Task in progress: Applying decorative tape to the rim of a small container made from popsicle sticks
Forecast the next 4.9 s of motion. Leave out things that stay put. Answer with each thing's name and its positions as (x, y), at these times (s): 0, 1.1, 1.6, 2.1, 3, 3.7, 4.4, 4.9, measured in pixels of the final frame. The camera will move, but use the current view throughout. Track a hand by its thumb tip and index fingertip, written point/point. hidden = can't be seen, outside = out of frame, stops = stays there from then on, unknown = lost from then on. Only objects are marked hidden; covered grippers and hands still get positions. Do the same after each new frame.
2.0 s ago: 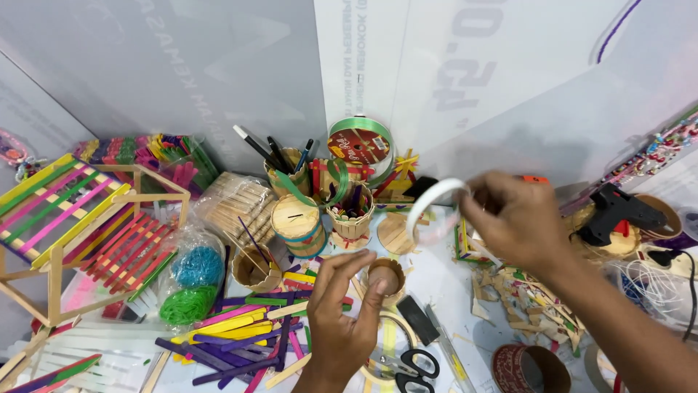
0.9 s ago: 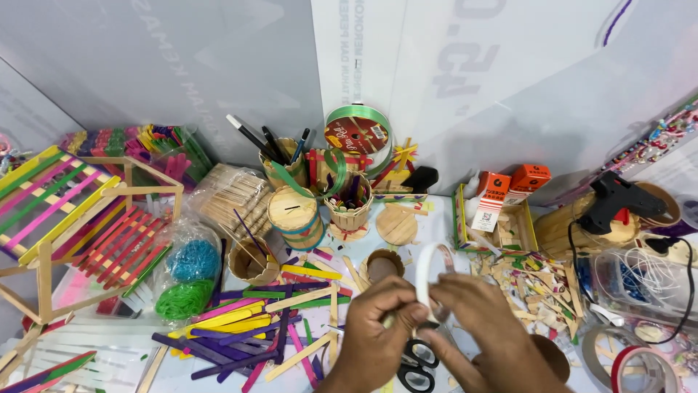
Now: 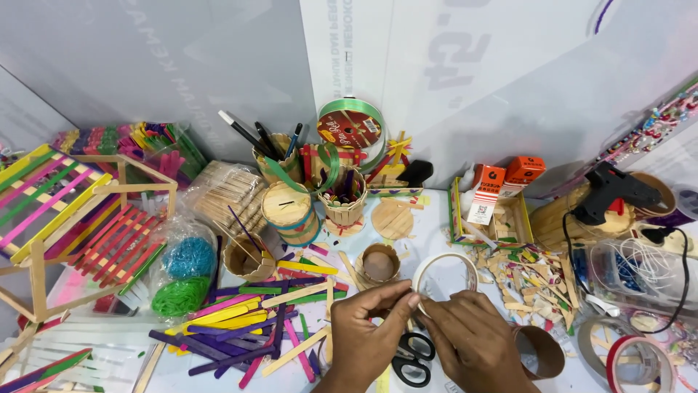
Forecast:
white tape roll: (445, 284) (470, 296) (462, 295) hidden hidden hidden hidden hidden
small popsicle stick container: (378, 265) (378, 265) (380, 265) (385, 278) (392, 281) stops
left hand: (416, 298)/(410, 282) (390, 297)/(380, 265) (387, 284)/(369, 226) (385, 287)/(383, 230) (396, 287)/(387, 228) stops
right hand: (423, 318)/(418, 306) (457, 307)/(457, 294) (448, 306)/(447, 293) (451, 312)/(446, 297) (416, 299)/(419, 292) stops

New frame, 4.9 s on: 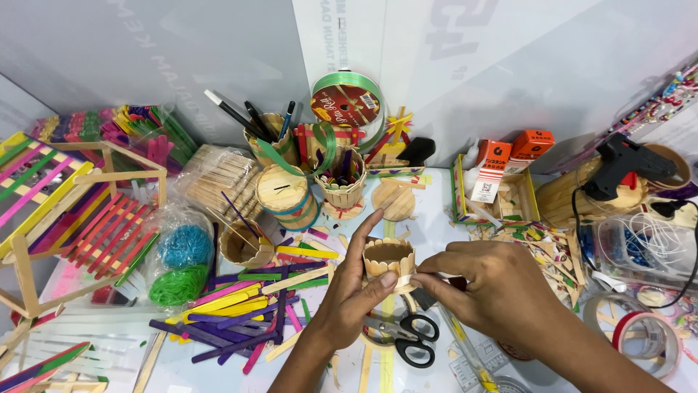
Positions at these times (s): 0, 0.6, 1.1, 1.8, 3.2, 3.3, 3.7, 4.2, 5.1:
white tape roll: hidden hidden hidden (449, 244) (442, 241) (440, 241) (433, 245) stops
small popsicle stick container: (389, 265) (386, 266) (379, 266) (376, 273) (377, 273) (376, 270) (371, 271) stops
left hand: (393, 271)/(384, 209) (406, 285)/(381, 211) (396, 283)/(368, 210) (394, 295)/(365, 209) (390, 299)/(369, 212) (388, 294)/(376, 214) (398, 291)/(367, 210) (396, 291)/(362, 207) (391, 291)/(357, 218)
right hand: (413, 281)/(421, 277) (408, 281)/(417, 277) (412, 284)/(415, 262) (416, 272)/(442, 279) (409, 270)/(433, 277) (408, 269)/(432, 276) (398, 270)/(422, 281) (397, 270)/(422, 279) (392, 276)/(423, 284)

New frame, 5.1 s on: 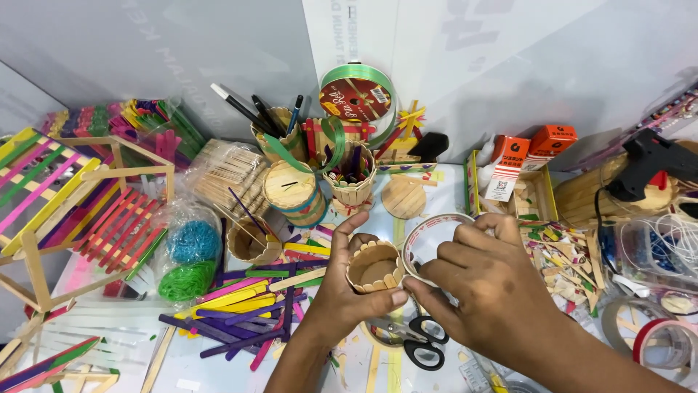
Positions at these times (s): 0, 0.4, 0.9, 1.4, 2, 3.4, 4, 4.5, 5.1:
small popsicle stick container: (375, 271) (373, 253) (374, 265) (373, 267) (373, 266) (363, 257) (363, 264) stops
left hand: (401, 294)/(367, 217) (391, 276)/(363, 215) (385, 291)/(365, 206) (384, 295)/(362, 205) (384, 295)/(363, 205) (383, 282)/(379, 229) (384, 292)/(378, 230) (384, 296)/(378, 228) (384, 301)/(379, 231)
right hand: (403, 279)/(435, 288) (410, 274)/(420, 272) (418, 275)/(450, 288) (412, 270)/(439, 279) (407, 267)/(439, 280) (406, 276)/(419, 280) (413, 264)/(439, 278) (404, 262)/(431, 274) (400, 264)/(426, 276)

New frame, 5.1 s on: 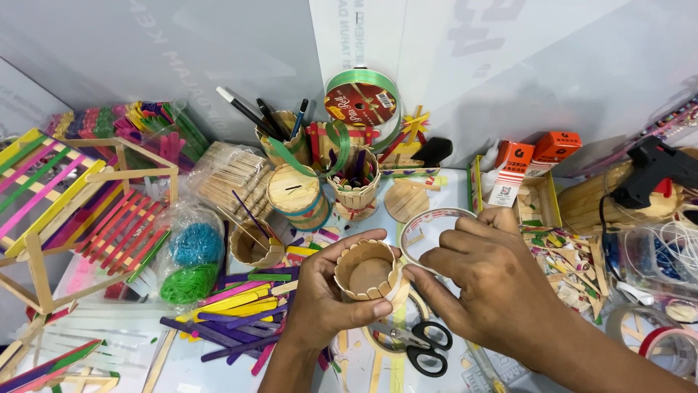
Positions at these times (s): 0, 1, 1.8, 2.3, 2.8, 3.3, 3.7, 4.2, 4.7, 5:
white tape roll: (440, 243) (447, 239) (437, 249) (441, 252) (436, 249) (435, 260) (451, 245) (437, 240) (433, 238) (430, 238)
small popsicle stick container: (369, 274) (374, 272) (372, 264) (379, 270) (370, 260) (354, 268) (352, 277) (354, 283) stops
left hand: (389, 307)/(383, 236) (392, 309)/(384, 228) (388, 284)/(375, 224) (367, 278)/(375, 226) (400, 280)/(369, 209) (375, 297)/(368, 232) (365, 312)/(373, 238) (363, 319)/(378, 244) (363, 321)/(378, 246) (361, 326)/(377, 245)
right hand: (405, 269)/(432, 282) (408, 265)/(437, 283) (399, 273)/(427, 287) (408, 277)/(436, 295) (398, 274)/(421, 286) (412, 301)/(426, 290) (414, 279)/(462, 293) (399, 272)/(444, 283) (393, 270)/(436, 279) (390, 275)/(433, 281)

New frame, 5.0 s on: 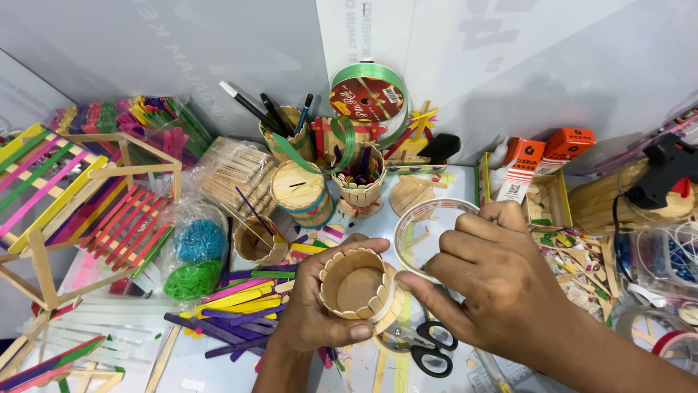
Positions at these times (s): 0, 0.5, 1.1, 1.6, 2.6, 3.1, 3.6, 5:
white tape roll: (438, 239) (435, 241) (446, 242) (446, 240) (450, 249) (443, 251) (456, 248) (474, 265)
small popsicle stick container: (358, 287) (356, 289) (371, 283) (370, 263) (363, 270) (367, 254) (354, 256) (351, 256)
left hand: (367, 328)/(384, 245) (363, 330)/(384, 245) (372, 328)/(384, 232) (397, 296)/(381, 218) (380, 300)/(374, 235) (395, 277)/(370, 215) (363, 279)/(361, 220) (365, 278)/(349, 218)
right hand: (397, 276)/(441, 283) (393, 278)/(442, 287) (408, 273)/(449, 285) (399, 265)/(444, 287) (415, 275)/(433, 282) (404, 282)/(419, 279) (417, 279)/(438, 281) (438, 297)/(463, 312)

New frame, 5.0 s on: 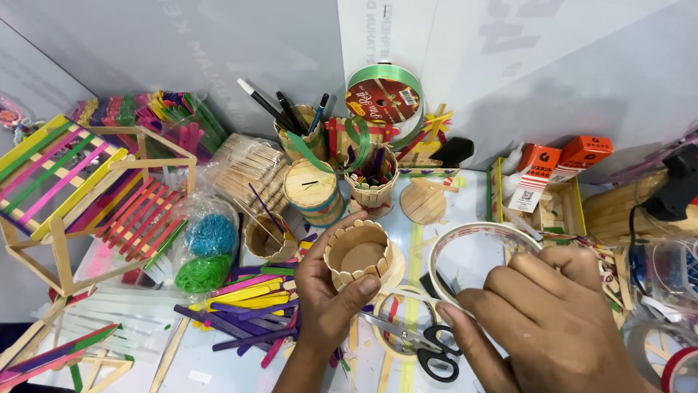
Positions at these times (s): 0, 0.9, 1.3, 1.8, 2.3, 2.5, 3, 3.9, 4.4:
white tape roll: (486, 271) (459, 243) (454, 242) (447, 240) (442, 243) (442, 242) (442, 241) (462, 244) (453, 245)
small popsicle stick container: (361, 257) (359, 268) (361, 271) (361, 276) (361, 278) (361, 278) (364, 280) (391, 273) (379, 267)
left hand: (375, 278)/(360, 218) (357, 292)/(369, 226) (352, 294)/(372, 230) (352, 299)/(375, 230) (350, 303)/(378, 233) (350, 303)/(378, 234) (355, 304)/(379, 236) (392, 302)/(383, 214) (411, 285)/(369, 200)
right hand: (449, 301)/(473, 317) (423, 270)/(439, 278) (418, 268)/(435, 278) (411, 268)/(434, 280) (405, 270)/(431, 283) (405, 269)/(429, 281) (403, 270)/(431, 284) (424, 270)/(450, 284) (412, 274)/(439, 287)

